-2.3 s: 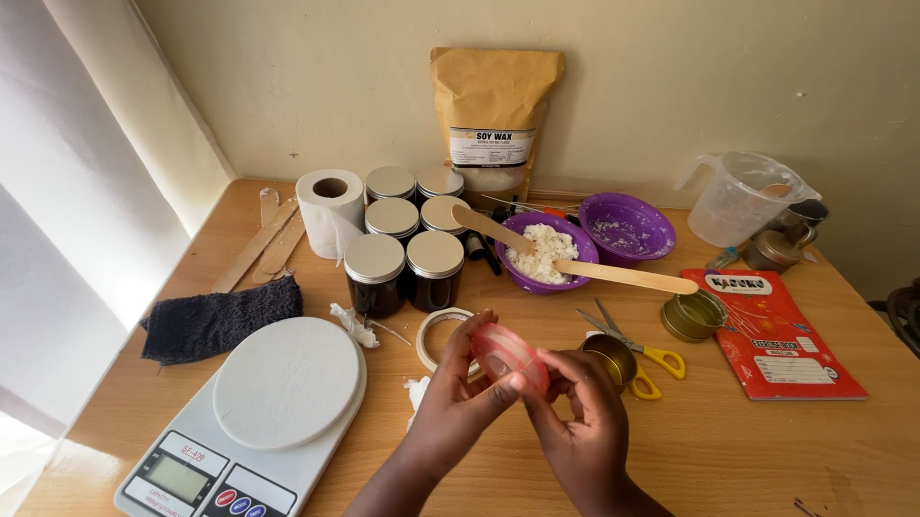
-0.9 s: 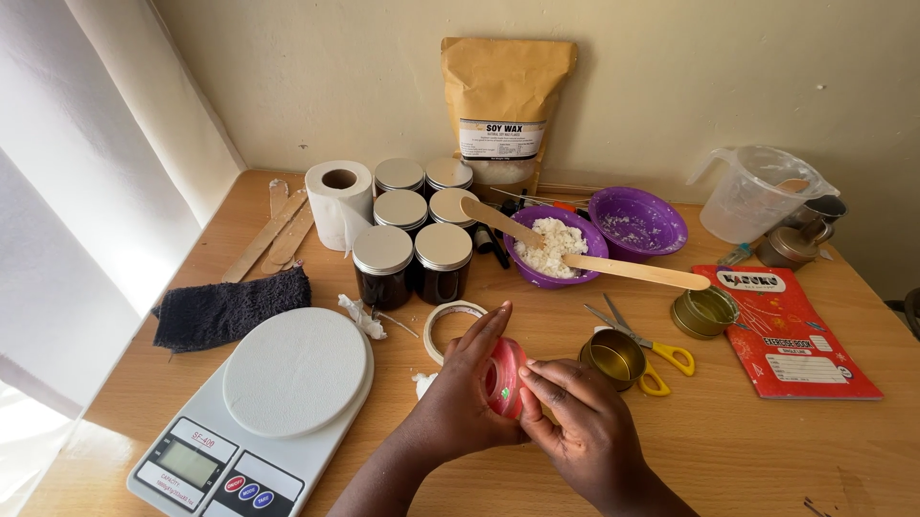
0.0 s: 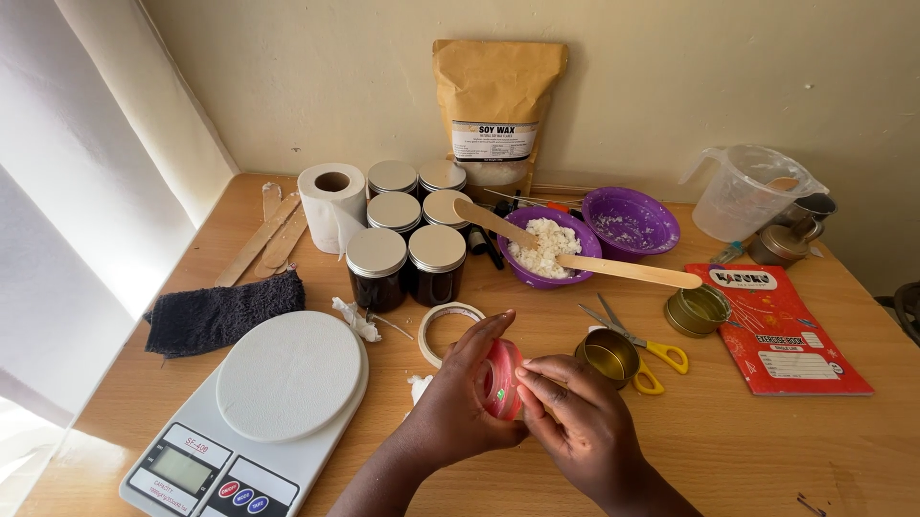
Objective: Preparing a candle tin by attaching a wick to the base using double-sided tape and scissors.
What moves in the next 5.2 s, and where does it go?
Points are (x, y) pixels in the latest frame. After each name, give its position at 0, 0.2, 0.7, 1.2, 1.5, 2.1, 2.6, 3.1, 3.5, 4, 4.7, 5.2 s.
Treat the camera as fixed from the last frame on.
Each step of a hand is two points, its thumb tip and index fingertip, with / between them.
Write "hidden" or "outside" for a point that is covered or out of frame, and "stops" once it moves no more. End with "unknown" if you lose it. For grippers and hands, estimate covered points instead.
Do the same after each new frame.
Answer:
pink ribbon roll: (502, 379) (499, 376) (501, 374) (500, 371) (497, 368) (505, 381) (497, 374) (494, 366) (465, 360) (467, 361) (472, 355) (475, 342)
yellow-handled scissors: (634, 342) (634, 342) (634, 342) (634, 342) (634, 342) (634, 342) (634, 342) (634, 342) (634, 342) (639, 352) (677, 351) (593, 371)
left hand: (527, 427)/(511, 314) (534, 426)/(509, 307) (532, 401)/(505, 306) (528, 412)/(507, 301) (522, 401)/(501, 303) (513, 422)/(520, 322) (527, 423)/(520, 324) (505, 377)/(493, 299) (412, 310)/(476, 296) (406, 323)/(476, 297) (446, 342)/(466, 312) (517, 383)/(465, 301)
right hand: (523, 392)/(521, 368) (533, 390)/(527, 360) (526, 390)/(527, 384) (534, 393)/(526, 378) (522, 392)/(525, 370) (533, 390)/(535, 393) (518, 405)/(515, 397) (672, 328)/(668, 314) (665, 377)/(668, 379) (659, 389)/(655, 347) (692, 373)/(657, 360) (645, 410)/(588, 349)

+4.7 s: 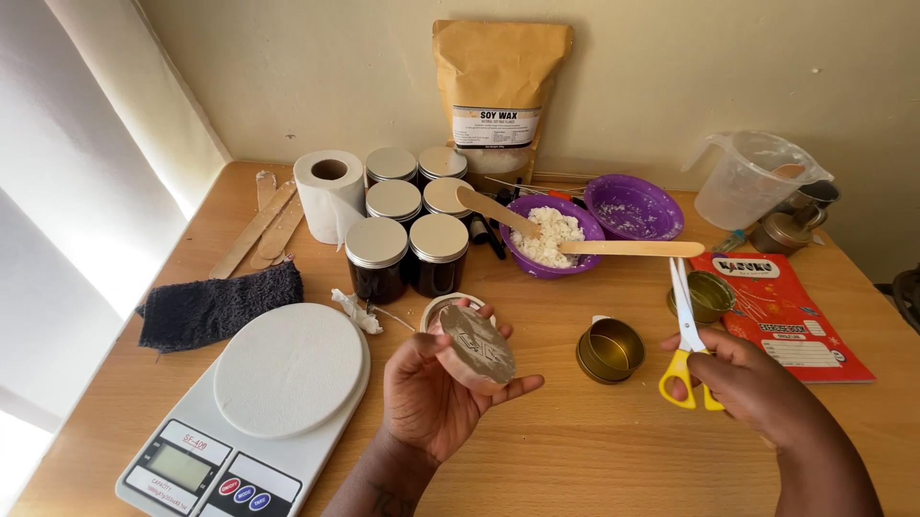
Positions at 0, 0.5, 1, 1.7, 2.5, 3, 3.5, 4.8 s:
pink ribbon roll: (474, 349) (477, 335) (487, 338) (452, 321) (456, 324) (478, 338) (482, 343) (485, 345)
yellow-handled scissors: (690, 345) (619, 373) (586, 335) (524, 380) (526, 387) (510, 386) (509, 396) (516, 395)
left hand: (448, 336)/(468, 304) (521, 377)/(466, 293) (532, 376)/(473, 298) (495, 355)/(436, 287) (492, 358)/(442, 288) (523, 377)/(468, 298) (524, 387)/(475, 292) (532, 394)/(483, 295)
right hand: (697, 365)/(660, 351) (653, 404)/(593, 342) (574, 377)/(559, 316) (555, 440)/(544, 359) (576, 444)/(545, 369) (544, 450)/(531, 372) (523, 464)/(529, 375) (548, 463)/(535, 372)

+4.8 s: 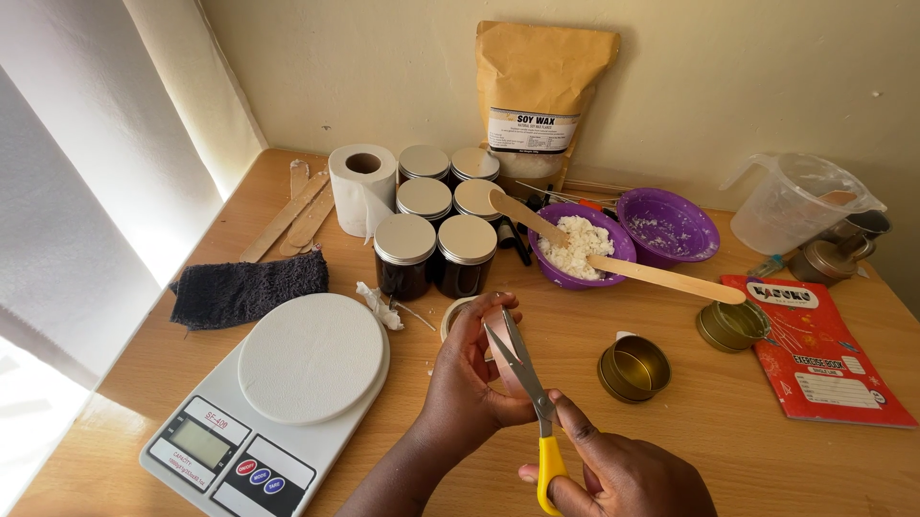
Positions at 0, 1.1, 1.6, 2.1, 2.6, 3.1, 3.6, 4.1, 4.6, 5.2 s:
pink ribbon roll: (509, 352) (510, 356) (515, 357) (515, 359) (519, 363) (521, 379) (516, 421) (519, 359) (486, 338) (497, 349)
yellow-handled scissors: (543, 409) (544, 409) (544, 412) (548, 413) (562, 391) (633, 350) (624, 340) (683, 358) (560, 395) (528, 410)
left hand: (555, 407)/(510, 301) (552, 407)/(514, 302) (551, 412)/(520, 307) (553, 413)/(522, 308) (562, 414)/(522, 303) (540, 453)/(538, 311) (475, 492)/(562, 334) (547, 426)/(524, 295) (537, 374)/(474, 289) (538, 381)/(493, 298)
right hand: (562, 478)/(555, 383) (535, 474)/(552, 393) (527, 479)/(552, 404) (556, 484)/(557, 410) (577, 459)/(562, 386) (616, 403)/(617, 345) (610, 390)/(607, 333) (626, 388)/(652, 354) (550, 475)/(572, 395) (513, 473)/(551, 406)

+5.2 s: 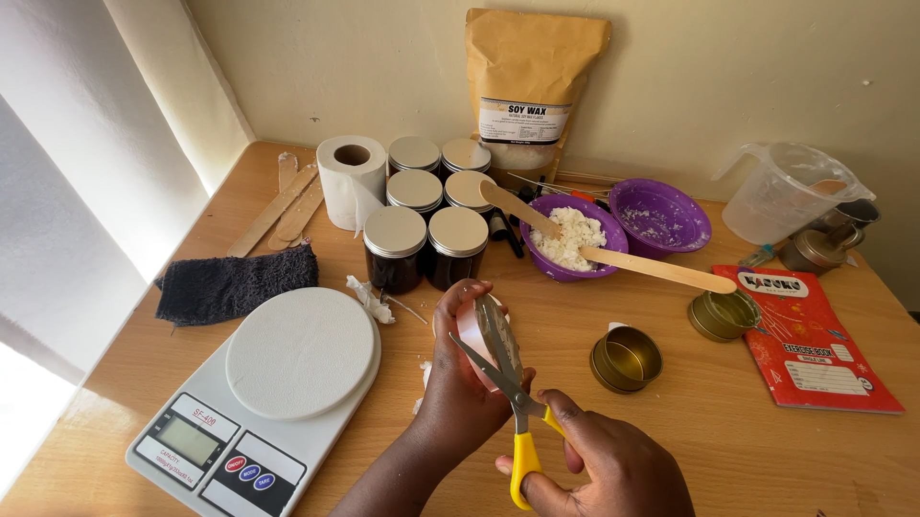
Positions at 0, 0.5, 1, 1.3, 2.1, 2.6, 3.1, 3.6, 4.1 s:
pink ribbon roll: (489, 342) (492, 345) (494, 343) (491, 339) (497, 343) (497, 344) (496, 341) (459, 313) (474, 317)
yellow-handled scissors: (520, 404) (525, 408) (531, 406) (542, 402) (530, 405) (530, 404) (534, 400) (575, 391) (519, 411)
left hand: (530, 374)/(485, 290) (530, 380)/(490, 294) (526, 376)/(492, 291) (525, 367)/(485, 285) (525, 384)/(502, 292) (529, 381)/(502, 293) (529, 376)/(497, 289) (509, 348)/(445, 254) (520, 347)/(464, 261)
right hand: (506, 467)/(543, 399) (509, 470)/(546, 411) (524, 468)/(563, 431) (524, 476)/(542, 428) (509, 472)/(547, 416) (515, 470)/(554, 431) (562, 470)/(545, 432) (554, 450)/(580, 441) (569, 441)/(533, 423)

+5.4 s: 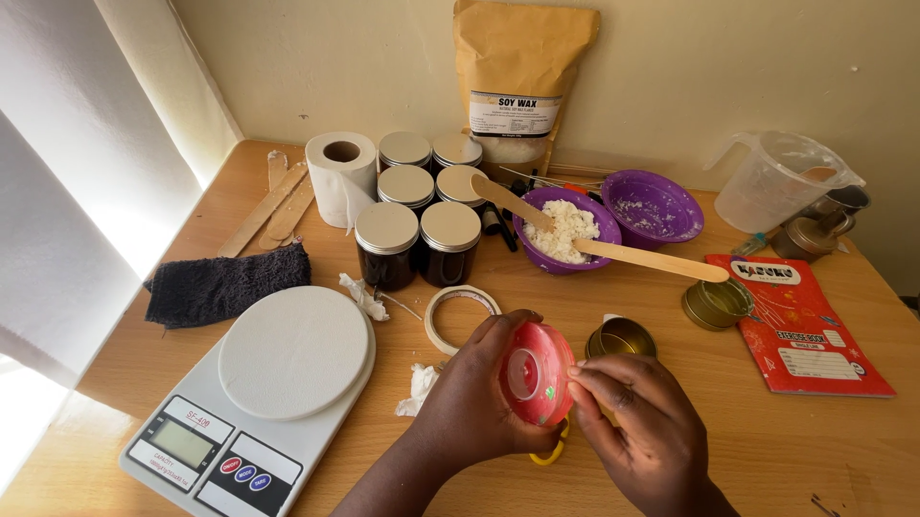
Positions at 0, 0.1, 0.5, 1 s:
left hand: (552, 434)/(534, 318) (557, 426)/(532, 317) (555, 435)/(537, 320) (561, 441)/(563, 348)
right hand: (579, 388)/(574, 368) (570, 396)/(573, 364) (582, 385)/(580, 379) (595, 390)/(594, 391)

